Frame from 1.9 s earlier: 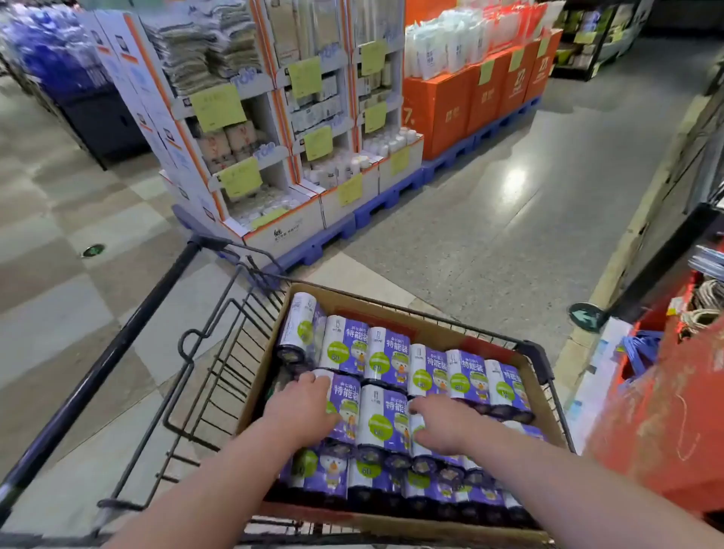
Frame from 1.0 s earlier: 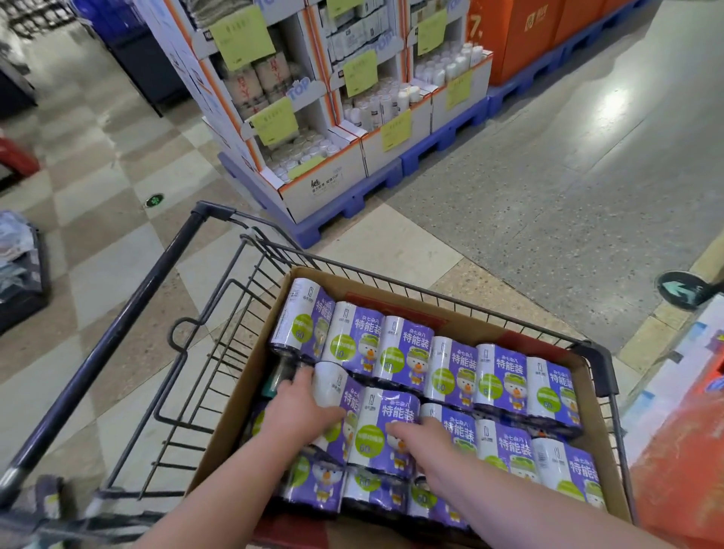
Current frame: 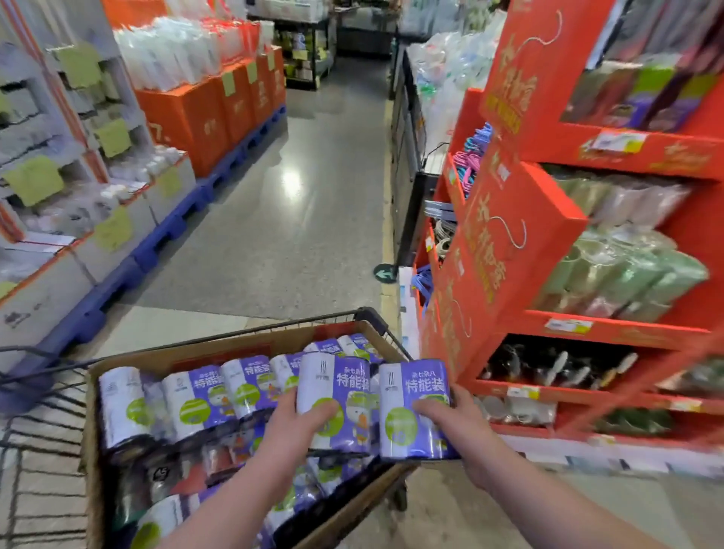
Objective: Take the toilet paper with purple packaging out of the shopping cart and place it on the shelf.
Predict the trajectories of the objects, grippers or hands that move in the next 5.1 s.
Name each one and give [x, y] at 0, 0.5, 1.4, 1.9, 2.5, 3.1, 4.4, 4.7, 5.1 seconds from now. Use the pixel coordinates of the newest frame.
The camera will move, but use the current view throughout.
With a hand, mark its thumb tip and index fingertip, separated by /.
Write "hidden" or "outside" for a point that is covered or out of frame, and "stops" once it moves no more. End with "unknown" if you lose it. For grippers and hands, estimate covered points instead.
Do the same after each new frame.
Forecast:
purple toilet paper pack: [335, 402] [607, 432] outside outside outside outside outside outside outside
purple toilet paper pack: [414, 409] [716, 486] outside outside outside outside outside stops
left hand: [342, 404]/[327, 389] [634, 439]/[594, 412] outside outside outside outside outside outside outside
right hand: [413, 408]/[423, 392] [710, 483]/[710, 467] outside outside outside outside outside outside outside

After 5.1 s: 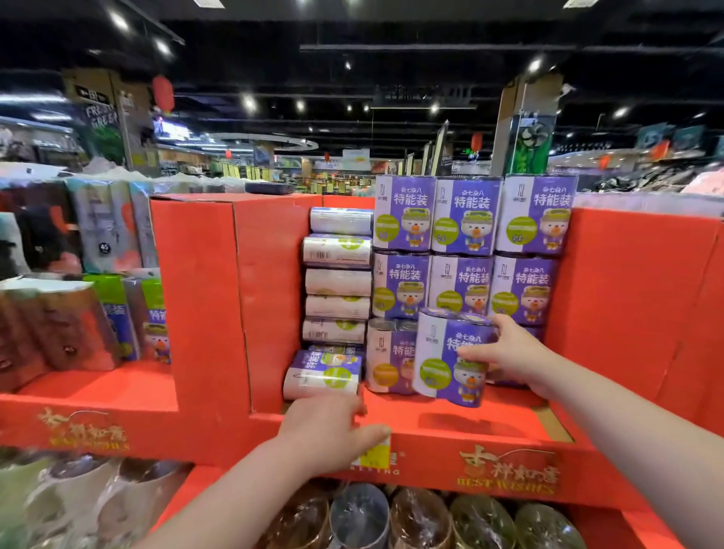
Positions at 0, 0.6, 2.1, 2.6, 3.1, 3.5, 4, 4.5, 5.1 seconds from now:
left hand: [389, 422]/[366, 406] [388, 421]/[356, 426] outside unknown
right hand: [454, 355]/[467, 330] [462, 365]/[484, 338] outside unknown

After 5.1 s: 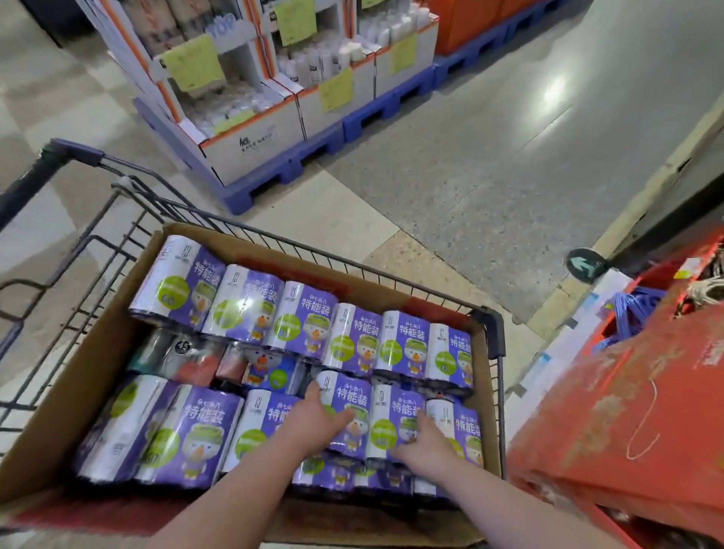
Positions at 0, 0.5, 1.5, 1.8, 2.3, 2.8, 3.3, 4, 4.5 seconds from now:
purple toilet paper pack: [343, 414] [328, 423] outside hidden hidden hidden hidden hidden hidden
purple toilet paper pack: [395, 422] [380, 426] outside hidden hidden hidden hidden hidden hidden
left hand: [354, 409]/[311, 378] [339, 419]/[308, 403] outside unknown
right hand: [387, 446]/[419, 407] [369, 432]/[395, 429] outside unknown

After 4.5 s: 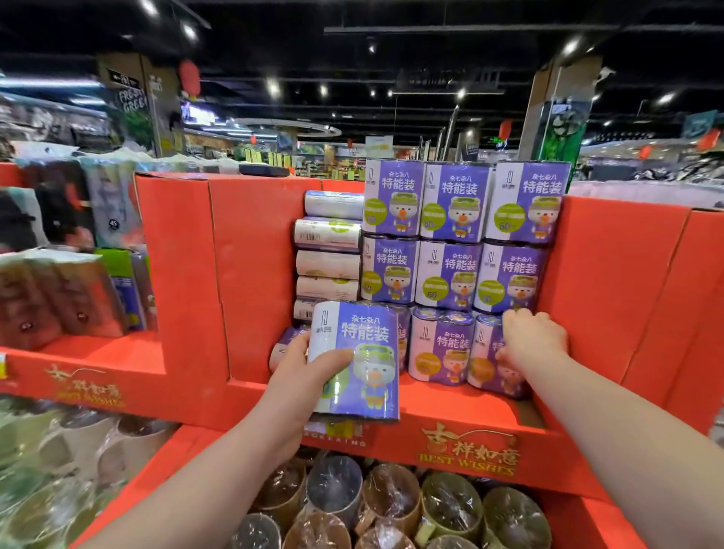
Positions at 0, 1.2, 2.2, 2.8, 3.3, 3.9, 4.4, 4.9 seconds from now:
purple toilet paper pack: [354, 360] [376, 353] [376, 344] stops
left hand: [350, 351]/[344, 335] [339, 395]/[309, 404] outside/[251, 507] unknown
right hand: [501, 342]/[509, 317] [378, 356]/[397, 314] outside/[291, 521] outside unknown

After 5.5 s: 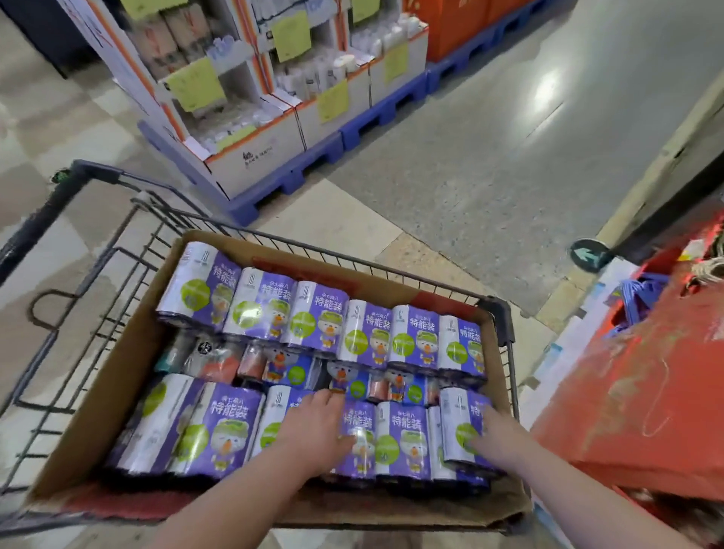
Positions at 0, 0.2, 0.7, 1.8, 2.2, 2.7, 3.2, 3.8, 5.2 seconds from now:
purple toilet paper pack: [467, 427] [465, 427] [435, 431] [451, 434] [488, 453] outside hidden hidden hidden
purple toilet paper pack: [317, 317] [317, 317] [321, 309] [319, 362] [348, 389] outside hidden hidden hidden
left hand: [357, 431]/[344, 388] [349, 419]/[337, 381] [339, 328]/[327, 295] [332, 358]/[332, 316] [356, 375]/[322, 346] outside unknown
right hand: [461, 431]/[482, 413] [453, 429]/[477, 419] [411, 446]/[437, 447] [442, 442]/[463, 432] [481, 464]/[507, 448] outside unknown

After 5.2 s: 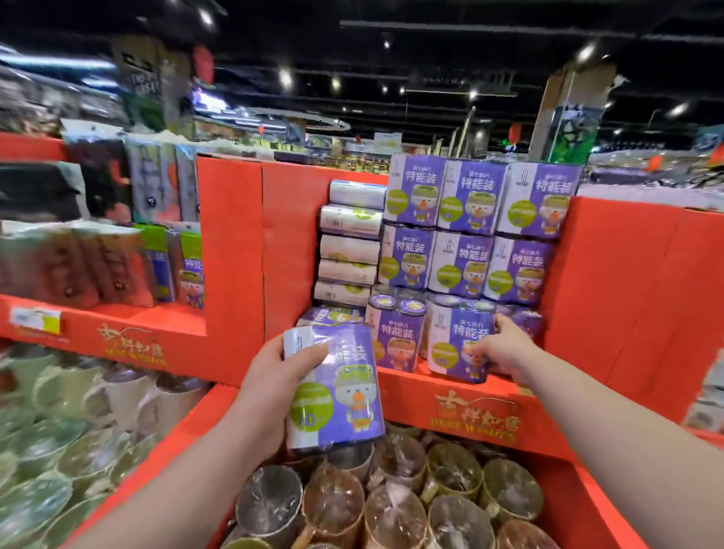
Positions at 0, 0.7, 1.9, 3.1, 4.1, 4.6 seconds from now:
purple toilet paper pack: [334, 385] [405, 331] [503, 349] [521, 417] hidden hidden
left hand: [325, 352]/[329, 343] [400, 314]/[392, 302] [402, 376]/[382, 371] outside unknown
right hand: [467, 360]/[473, 325] [434, 284]/[436, 271] [510, 350]/[517, 312] outside/[231, 535] unknown

